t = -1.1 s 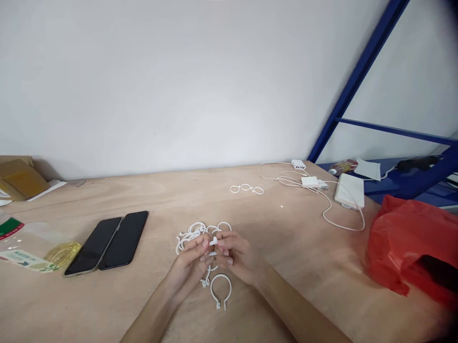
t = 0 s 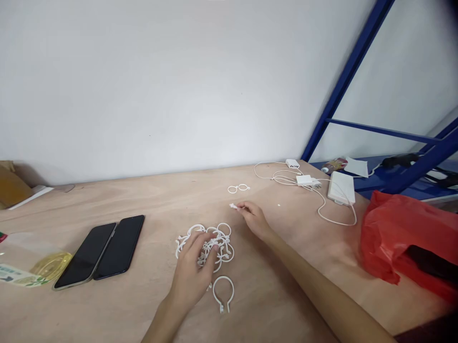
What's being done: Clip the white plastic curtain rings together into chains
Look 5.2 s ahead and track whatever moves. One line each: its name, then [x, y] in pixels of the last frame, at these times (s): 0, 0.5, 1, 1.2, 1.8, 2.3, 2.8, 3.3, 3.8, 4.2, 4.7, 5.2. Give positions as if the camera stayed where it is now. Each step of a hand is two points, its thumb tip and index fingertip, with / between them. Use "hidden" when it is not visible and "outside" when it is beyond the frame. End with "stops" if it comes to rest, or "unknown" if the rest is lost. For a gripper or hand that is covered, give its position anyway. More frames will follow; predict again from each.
white plastic curtain ring: [235, 207] [216, 243] [218, 248] [217, 249] [219, 239] hidden hidden hidden hidden hidden hidden hidden
white plastic curtain ring: [243, 187] [243, 187] [243, 187] [243, 187] [243, 187] [242, 187] [242, 201] [216, 236] [217, 244] [218, 249] [218, 241] hidden
left hand: [217, 247]/[218, 237] [214, 240]/[216, 250] [216, 243]/[212, 257] [216, 244]/[210, 257] [216, 243]/[216, 245] [215, 249]/[219, 245] [215, 247]/[220, 245] [209, 236]/[214, 236] [216, 242]/[216, 253] [214, 247]/[211, 257] [210, 244]/[211, 258] [217, 256]/[223, 252]
right hand: [239, 209]/[235, 209] [214, 239]/[218, 253] [217, 242]/[225, 252] [216, 242]/[224, 252] [227, 223]/[226, 229] [242, 198]/[242, 188] [240, 203]/[244, 206] [220, 228]/[215, 243] [219, 236]/[223, 251] [222, 243]/[229, 256] [227, 235]/[231, 248] [236, 201]/[234, 191]

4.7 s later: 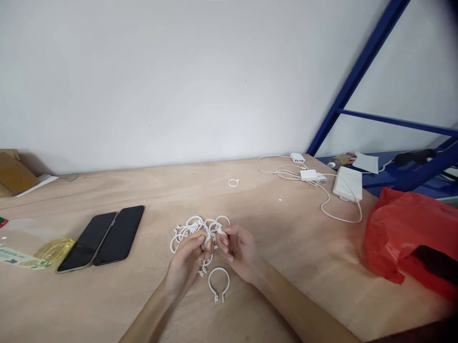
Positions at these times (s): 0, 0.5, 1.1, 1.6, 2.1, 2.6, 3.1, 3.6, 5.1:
pile of white curtain rings: [200, 236] [200, 236] [200, 236] [200, 236] [200, 236] [200, 236] [200, 236] [200, 236] [208, 252]
white plastic curtain ring: [233, 183] [233, 183] [232, 194] [214, 226] [211, 240] [211, 245] [210, 246] hidden hidden
left hand: [207, 236]/[207, 251] [214, 248]/[220, 244] [214, 245]/[219, 243] [206, 232]/[213, 227] [212, 234]/[212, 250] [210, 236]/[205, 256] [210, 238]/[206, 256] [209, 252]/[207, 242] [203, 280]/[183, 230]
right hand: [225, 228]/[228, 241] [237, 194]/[235, 184] [229, 196]/[234, 199] [225, 216]/[224, 227] [214, 234]/[216, 245] [219, 242]/[227, 252] [220, 236]/[224, 246] [234, 218]/[231, 218] [249, 272]/[255, 231]

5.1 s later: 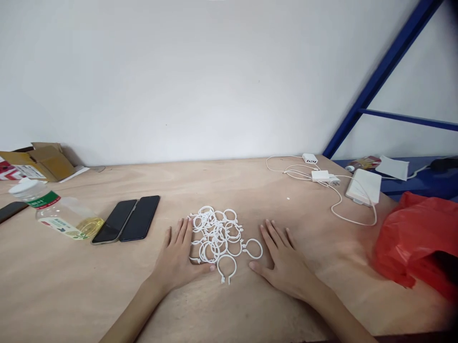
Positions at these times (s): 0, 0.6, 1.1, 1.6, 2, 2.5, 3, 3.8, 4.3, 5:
pile of white curtain rings: [216, 234] [229, 192] stops
white plastic curtain ring: [227, 267] [227, 267] [227, 267] [218, 211] [215, 219] [218, 224] [210, 230] [214, 239] [215, 232] [211, 227]
left hand: [210, 263]/[194, 218] [230, 206]/[212, 186] [232, 202]/[212, 182] [227, 204]/[217, 182] [206, 218]/[206, 203] [217, 224]/[222, 217] [216, 230]/[212, 222] [220, 237]/[213, 236] [222, 236]/[214, 225] [215, 230]/[211, 217]
right hand: [253, 261]/[260, 225] [235, 206]/[246, 190] [240, 282]/[228, 271] [224, 211]/[221, 213] [221, 211]/[218, 216] [218, 213]/[215, 219] [216, 217]/[211, 216] [212, 221]/[211, 229] [216, 216]/[215, 221] [230, 210]/[226, 210]

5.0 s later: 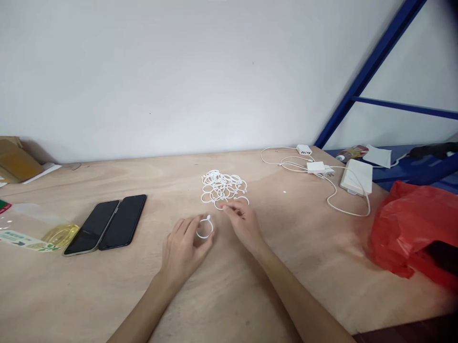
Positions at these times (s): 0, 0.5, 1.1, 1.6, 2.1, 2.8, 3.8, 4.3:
white plastic curtain ring: [205, 228] [200, 231] [197, 233] stops
white plastic curtain ring: [243, 201] [243, 204] [198, 227] [197, 226] [199, 227] [200, 227] [201, 222] [200, 229]
right hand: [225, 208]/[220, 208] [243, 206]/[240, 208] [207, 224]/[207, 231] [206, 224]/[206, 230] [208, 220]/[205, 223] [210, 216]/[208, 219] [202, 233]/[191, 231] [208, 216]/[204, 215]

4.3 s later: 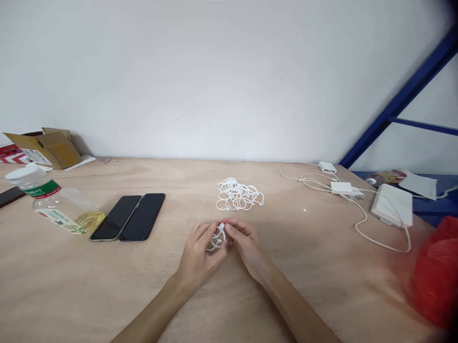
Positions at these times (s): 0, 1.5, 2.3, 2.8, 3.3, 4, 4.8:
white plastic curtain ring: [218, 235] [216, 232] [213, 230] [212, 229] [214, 232] [213, 227] [213, 227]
white plastic curtain ring: hidden hidden hidden [255, 209] [243, 216] [222, 228] [231, 234]
white plastic curtain ring: hidden hidden [248, 211] [263, 206] [261, 206] [239, 220] [254, 217]
left hand: [222, 239]/[225, 223] [214, 239]/[219, 219] [218, 239]/[224, 231] [217, 239]/[223, 231] [221, 238]/[225, 229] [216, 229]/[219, 230] [227, 243]/[235, 240]
right hand: [226, 224]/[222, 222] [238, 222]/[232, 215] [249, 213]/[244, 212] [273, 199]/[263, 208] [262, 201]/[260, 206] [247, 211]/[251, 224] [252, 206]/[247, 218]

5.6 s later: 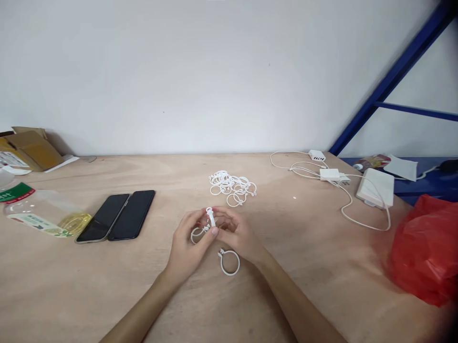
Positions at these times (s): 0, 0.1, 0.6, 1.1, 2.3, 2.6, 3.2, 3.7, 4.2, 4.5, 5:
white plastic curtain ring: [211, 218] [211, 219] [207, 221] [213, 232] stops
white plastic curtain ring: [230, 262] [230, 262] [230, 262] [230, 262] [219, 230] [218, 228] [217, 227] [213, 227] [212, 222] hidden hidden
white plastic curtain ring: [233, 200] [233, 200] [233, 200] [233, 200] [233, 200] [233, 200] [233, 200] [233, 200] [231, 205] [214, 214] [211, 219]
left hand: [214, 227]/[209, 211] [213, 226]/[210, 211] [214, 226]/[210, 215] [218, 233]/[215, 226] [215, 234]/[216, 222] [219, 237]/[217, 221] [220, 236]/[220, 222] [214, 232]/[214, 215] [206, 228]/[210, 215] [210, 227]/[210, 213] [211, 227]/[203, 213]
right hand: [209, 230]/[208, 209] [208, 230]/[207, 209] [219, 224]/[215, 207] [216, 216]/[212, 225] [214, 225]/[214, 223] [217, 223]/[213, 221] [220, 217]/[217, 224] [236, 206]/[233, 204] [234, 210]/[228, 208] [223, 216]/[218, 219] [221, 216]/[219, 206]

